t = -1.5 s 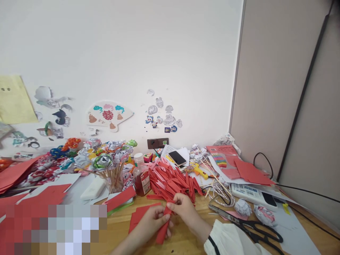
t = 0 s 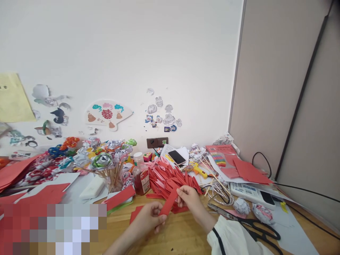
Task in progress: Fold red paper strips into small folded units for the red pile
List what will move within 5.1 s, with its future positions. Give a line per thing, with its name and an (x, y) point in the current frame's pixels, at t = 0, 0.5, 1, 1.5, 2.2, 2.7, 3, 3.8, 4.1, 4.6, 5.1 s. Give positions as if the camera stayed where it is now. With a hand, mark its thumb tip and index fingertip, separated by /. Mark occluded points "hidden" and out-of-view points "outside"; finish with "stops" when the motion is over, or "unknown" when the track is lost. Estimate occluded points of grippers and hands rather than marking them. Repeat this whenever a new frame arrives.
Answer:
red paper strip: (168, 205) (165, 212) (164, 212) (164, 214) (164, 216) (163, 218) (163, 220) (160, 220) (170, 224) (172, 226) (172, 226)
left hand: (170, 216)/(164, 217) (166, 203)/(171, 213) (169, 207)/(170, 207) (169, 209)/(173, 210) (170, 211)/(174, 212) (169, 205)/(170, 211) (169, 205)/(170, 211) (167, 204)/(167, 210) (169, 206)/(170, 214) (166, 200)/(170, 207) (166, 201)/(171, 210)
right hand: (177, 189)/(178, 196) (175, 193)/(174, 198) (172, 197)/(169, 204) (173, 196)/(170, 203) (171, 198)/(169, 202) (168, 202)/(170, 206) (168, 202)/(170, 206) (166, 206)/(171, 216) (169, 202)/(171, 211) (167, 209)/(171, 212) (167, 208)/(173, 213)

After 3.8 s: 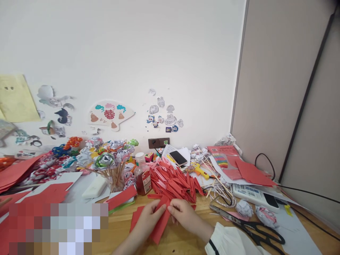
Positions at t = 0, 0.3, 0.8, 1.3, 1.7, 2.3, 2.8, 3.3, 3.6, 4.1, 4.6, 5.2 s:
red paper strip: (161, 220) (172, 225) (173, 227) (173, 227) (171, 225) (176, 229) (175, 225) (175, 225) (175, 223) (168, 222) (171, 220) (169, 225)
left hand: (168, 205)/(168, 210) (170, 206)/(171, 215) (167, 200)/(171, 208) (167, 201)/(172, 211) (167, 202)/(167, 210) (168, 203)/(170, 215) (167, 201)/(170, 210) (168, 203)/(167, 211) (168, 205)/(170, 211) (164, 206)/(169, 202) (168, 208)/(172, 198) (170, 208)/(170, 207)
right hand: (168, 206)/(172, 216) (170, 202)/(172, 212) (168, 209)/(172, 213) (168, 208)/(174, 213) (170, 202)/(172, 211) (168, 210)/(175, 212) (170, 206)/(175, 211) (169, 205)/(173, 212) (171, 201)/(174, 210) (168, 204)/(174, 211) (171, 200)/(175, 209) (170, 203)/(172, 212)

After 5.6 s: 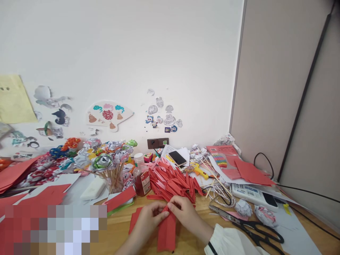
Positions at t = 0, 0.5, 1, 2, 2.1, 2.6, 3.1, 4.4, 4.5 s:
red paper strip: (167, 228) (163, 230) (162, 230) (165, 231) (167, 232) (165, 233) (166, 227) (168, 203) (167, 210)
left hand: (169, 212)/(169, 212) (168, 210)/(168, 212) (167, 206)/(167, 215) (168, 206)/(162, 218) (168, 206)/(162, 218) (171, 209)/(164, 220) (169, 209)/(164, 217) (167, 212)/(165, 211) (169, 218)/(171, 212)
right hand: (169, 205)/(169, 210) (170, 204)/(171, 211) (170, 205)/(170, 211) (169, 205)/(170, 212) (169, 206)/(170, 212) (170, 208)/(171, 214) (169, 206)/(173, 214) (175, 197)/(175, 202) (174, 203)/(175, 208)

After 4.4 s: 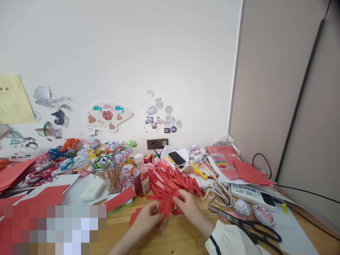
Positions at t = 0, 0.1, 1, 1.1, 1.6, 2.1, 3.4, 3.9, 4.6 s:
red paper strip: (168, 203) (166, 210) (163, 217) (162, 217) (162, 219) (161, 220) (164, 230) (166, 230) (170, 234)
left hand: (167, 212)/(164, 211) (168, 218)/(170, 213) (169, 209)/(171, 214) (169, 210)/(171, 214) (167, 211)/(168, 218) (168, 210)/(168, 218) (167, 204)/(164, 217) (170, 209)/(166, 220) (171, 217)/(168, 227)
right hand: (174, 198)/(174, 202) (173, 204)/(174, 208) (170, 202)/(167, 208) (168, 204)/(167, 205) (167, 208)/(169, 208) (167, 208)/(170, 210) (169, 211)/(175, 216) (170, 212)/(174, 218) (169, 214)/(173, 220)

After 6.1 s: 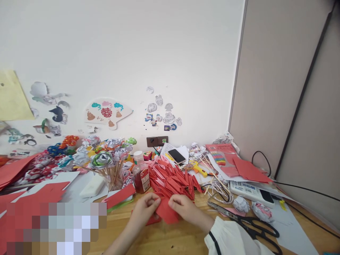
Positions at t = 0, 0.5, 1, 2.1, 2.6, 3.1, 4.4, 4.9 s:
red paper strip: (167, 210) (166, 201) (166, 204) (167, 211) (168, 211) (164, 202) stops
left hand: (164, 200)/(160, 204) (162, 197)/(159, 196) (161, 197)/(159, 199) (166, 204)/(162, 208) (166, 206)/(160, 211) (165, 201)/(163, 205) (163, 200)/(163, 200) (162, 199)/(165, 195)
right hand: (169, 204)/(172, 211) (172, 197)/(170, 195) (174, 196)/(172, 197) (171, 203)/(170, 208) (174, 204)/(173, 209) (173, 198)/(172, 203) (173, 199)/(170, 196) (174, 198)/(171, 196)

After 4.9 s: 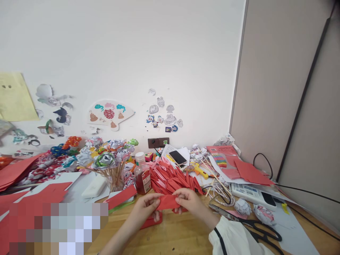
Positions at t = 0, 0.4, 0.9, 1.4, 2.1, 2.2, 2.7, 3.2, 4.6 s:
red paper strip: (168, 203) (168, 203) (167, 207) (168, 212) (168, 213) (168, 217) (168, 218) (167, 213) (166, 209)
left hand: (163, 200)/(166, 197) (162, 199)/(162, 200) (168, 205)/(166, 206) (168, 208)/(164, 211) (168, 209)/(166, 215) (168, 211)/(168, 218) (168, 213)/(164, 220) (166, 208)/(160, 214) (166, 208)/(164, 206)
right hand: (175, 200)/(172, 198) (175, 198)/(172, 200) (172, 208)/(167, 202) (171, 211)/(170, 212) (171, 210)/(173, 218) (170, 213)/(173, 221) (173, 211)/(176, 220) (176, 204)/(176, 213) (171, 210)/(166, 207)

